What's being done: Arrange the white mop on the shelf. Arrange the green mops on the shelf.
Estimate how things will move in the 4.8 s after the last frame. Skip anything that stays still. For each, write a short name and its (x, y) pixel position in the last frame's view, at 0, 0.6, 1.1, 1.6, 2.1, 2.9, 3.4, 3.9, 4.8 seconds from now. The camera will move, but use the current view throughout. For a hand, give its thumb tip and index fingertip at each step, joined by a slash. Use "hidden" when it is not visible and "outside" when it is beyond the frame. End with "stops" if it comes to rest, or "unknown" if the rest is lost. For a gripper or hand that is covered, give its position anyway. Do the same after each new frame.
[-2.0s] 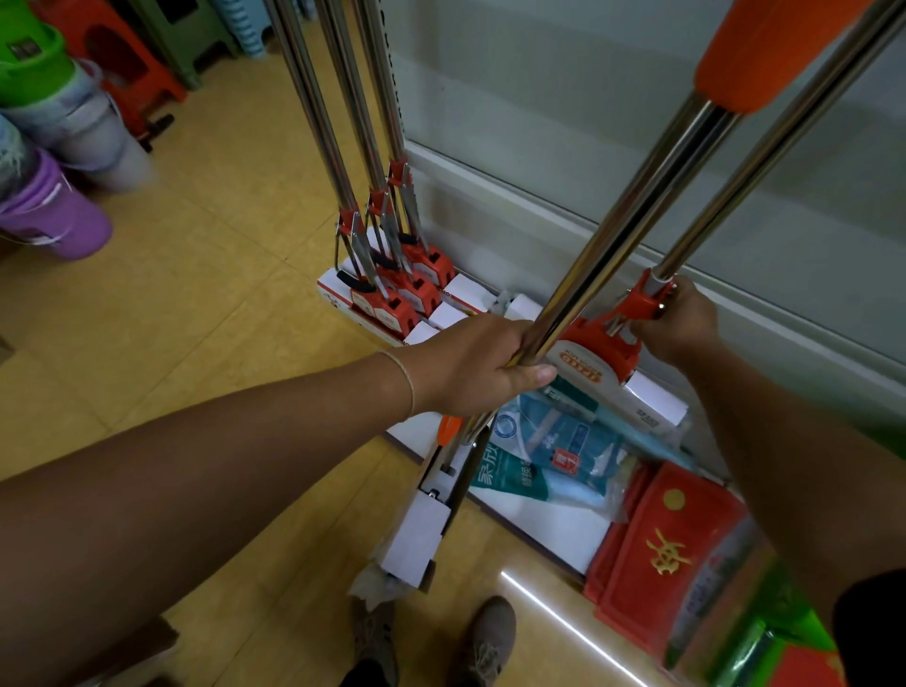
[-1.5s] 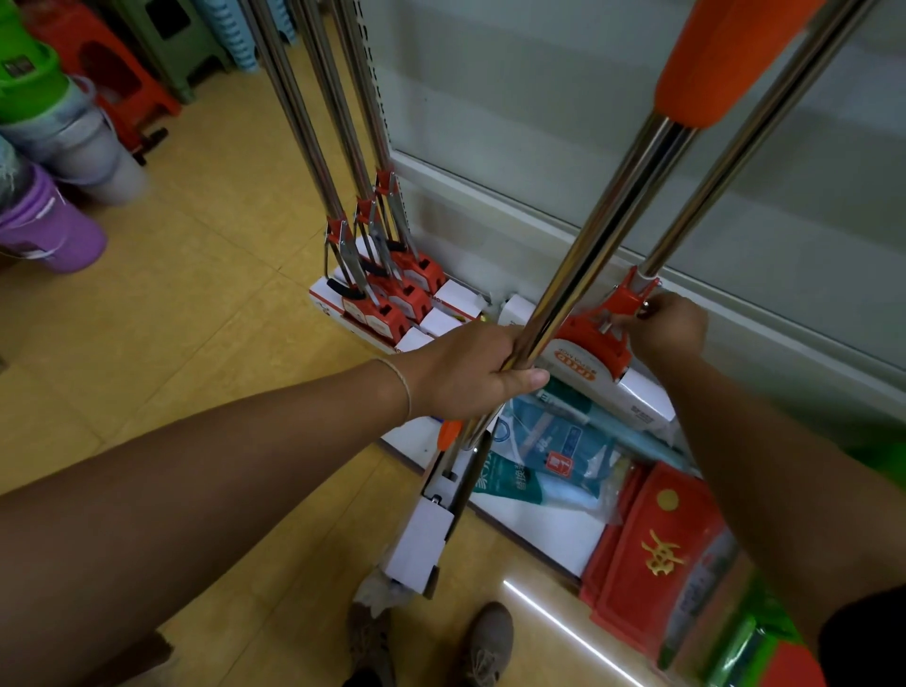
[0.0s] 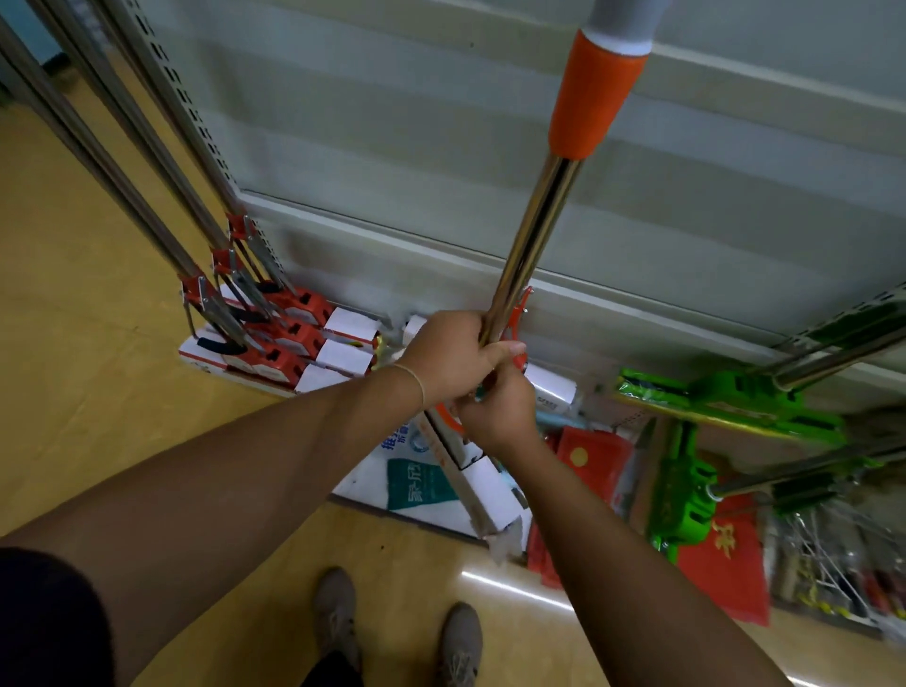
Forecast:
white mop with orange collar and lever: (525, 248) (552, 237) (556, 225) (560, 224) (562, 217) (554, 208) (576, 147) (543, 255) (543, 255)
left hand: (523, 342)/(506, 350) (512, 340)/(510, 327) (528, 320)/(525, 304) (529, 318)/(519, 321) (531, 312)/(523, 314) (489, 335)/(503, 310) (512, 317)/(526, 265) (613, 344)/(613, 186) unknown
right hand: (459, 387)/(471, 364) (484, 380)/(490, 338) (501, 350)/(500, 334) (505, 343)/(506, 338) (507, 332)/(508, 325) (523, 338)/(529, 324) (560, 328)/(550, 294) (650, 342)/(666, 267) outside

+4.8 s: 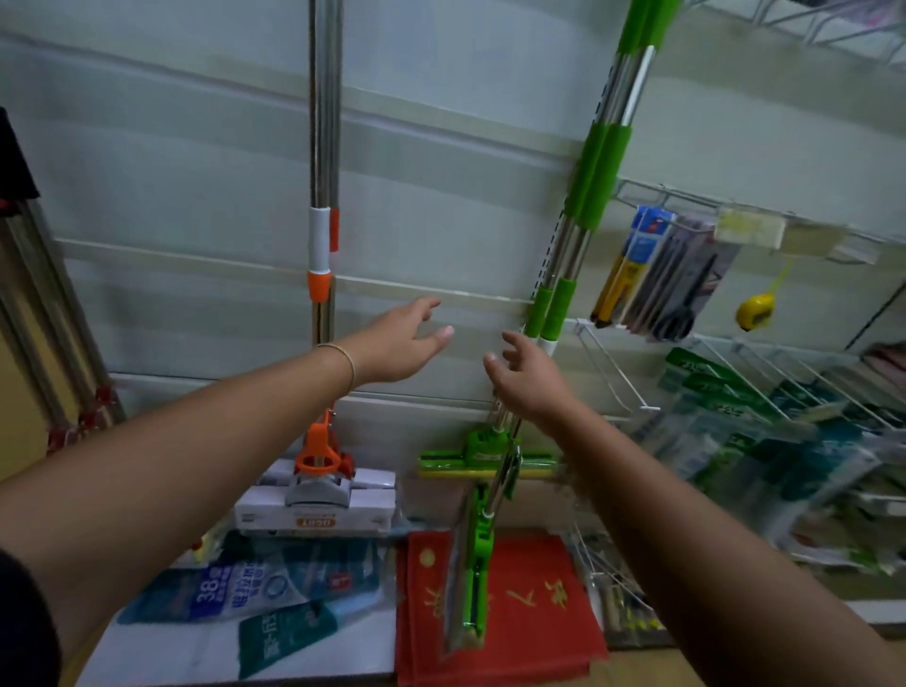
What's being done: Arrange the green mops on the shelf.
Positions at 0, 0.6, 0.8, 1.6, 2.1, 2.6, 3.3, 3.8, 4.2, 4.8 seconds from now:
green sponge mop: (546, 340) (546, 340) (546, 340) (525, 384) (526, 391) (529, 405) (523, 406) (525, 405) (520, 406) (509, 410)
green sponge mop: (532, 326) (532, 326) (532, 326) (532, 326) (537, 424) (544, 380) (551, 379) (550, 381) (544, 383) (540, 388)
left hand: (453, 329)/(438, 298) (536, 382)/(508, 349) (524, 393)/(499, 366) (534, 412)/(528, 419) (530, 424)/(526, 432) (531, 439)/(533, 455) (527, 442)/(526, 459) (531, 441)/(529, 457) (521, 442)/(523, 460) (513, 445)/(507, 471)
right hand: (482, 354)/(503, 331) (566, 393)/(567, 382) (553, 407)/(551, 400) (519, 401)/(523, 398) (502, 383)/(519, 377) (506, 404)/(519, 398) (518, 410)/(534, 404) (513, 421)/(520, 414) (511, 418)/(517, 411) (528, 450)/(515, 412)

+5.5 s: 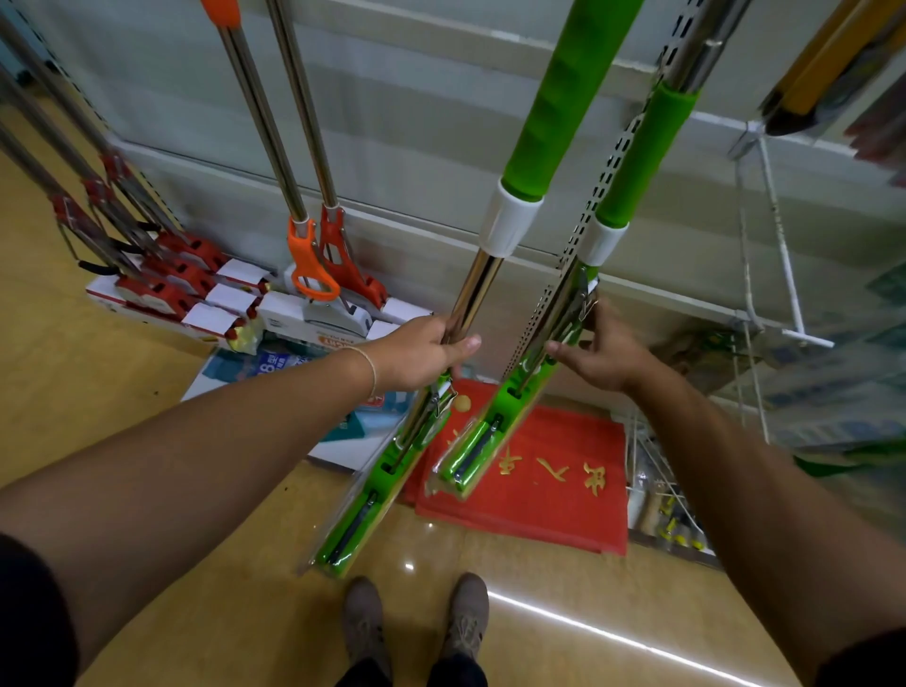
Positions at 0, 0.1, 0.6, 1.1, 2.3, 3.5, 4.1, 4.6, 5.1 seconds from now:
green sponge mop: (477, 283) (473, 282) (431, 264) (465, 256) (531, 257) (592, 252) (617, 235) (623, 218) (618, 215)
green sponge mop: (586, 269) (589, 267) (600, 247) (593, 223) (595, 207) stops
left hand: (481, 335)/(468, 357) (478, 334)/(464, 355) (444, 322)/(425, 348) (470, 324)/(455, 342) (520, 328)/(504, 343) (579, 312)/(566, 296) (606, 274)/(593, 267) (619, 244)/(583, 200) (615, 235)/(580, 187)
right hand: (543, 346)/(570, 305) (541, 342)/(571, 309) (534, 303)/(564, 307) (532, 266)/(558, 281) (541, 265)/(586, 256) (515, 376)/(533, 367) (528, 345)/(549, 348) (531, 321)/(550, 336) (531, 324)/(553, 329)

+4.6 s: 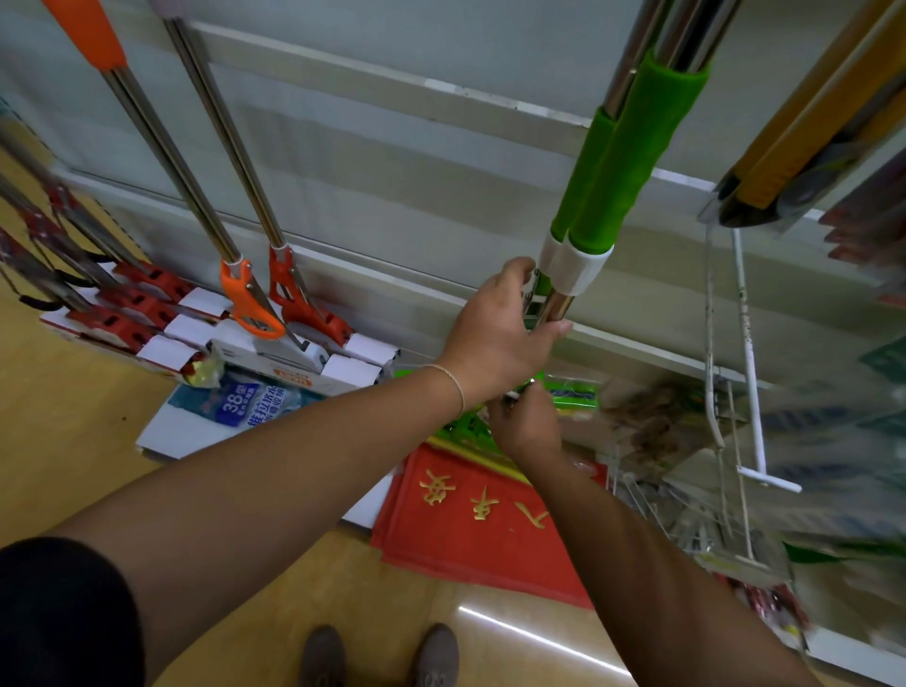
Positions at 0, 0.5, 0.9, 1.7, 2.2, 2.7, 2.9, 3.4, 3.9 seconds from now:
green sponge mop: (559, 305) (557, 297) (560, 302) (560, 302) (560, 302) (555, 295) (557, 285) (566, 261) (560, 266)
green sponge mop: (544, 276) (544, 276) (540, 291) (543, 305) (539, 298) (486, 368) stops
left hand: (567, 320)/(531, 265) (564, 308)/(528, 251) (544, 303)/(561, 263) (543, 267)/(561, 251) (531, 301)/(533, 267) (568, 312)/(544, 311) (569, 304)/(551, 302) (576, 280)/(563, 278) (571, 290)/(553, 271)
right hand: (485, 385)/(509, 397) (488, 384)/(515, 387) (543, 369)/(547, 349) (524, 324)/(538, 331) (541, 404)/(555, 383) (507, 364)/(521, 390) (515, 348)/(530, 379) (525, 329)/(533, 341) (520, 335)/(531, 335)

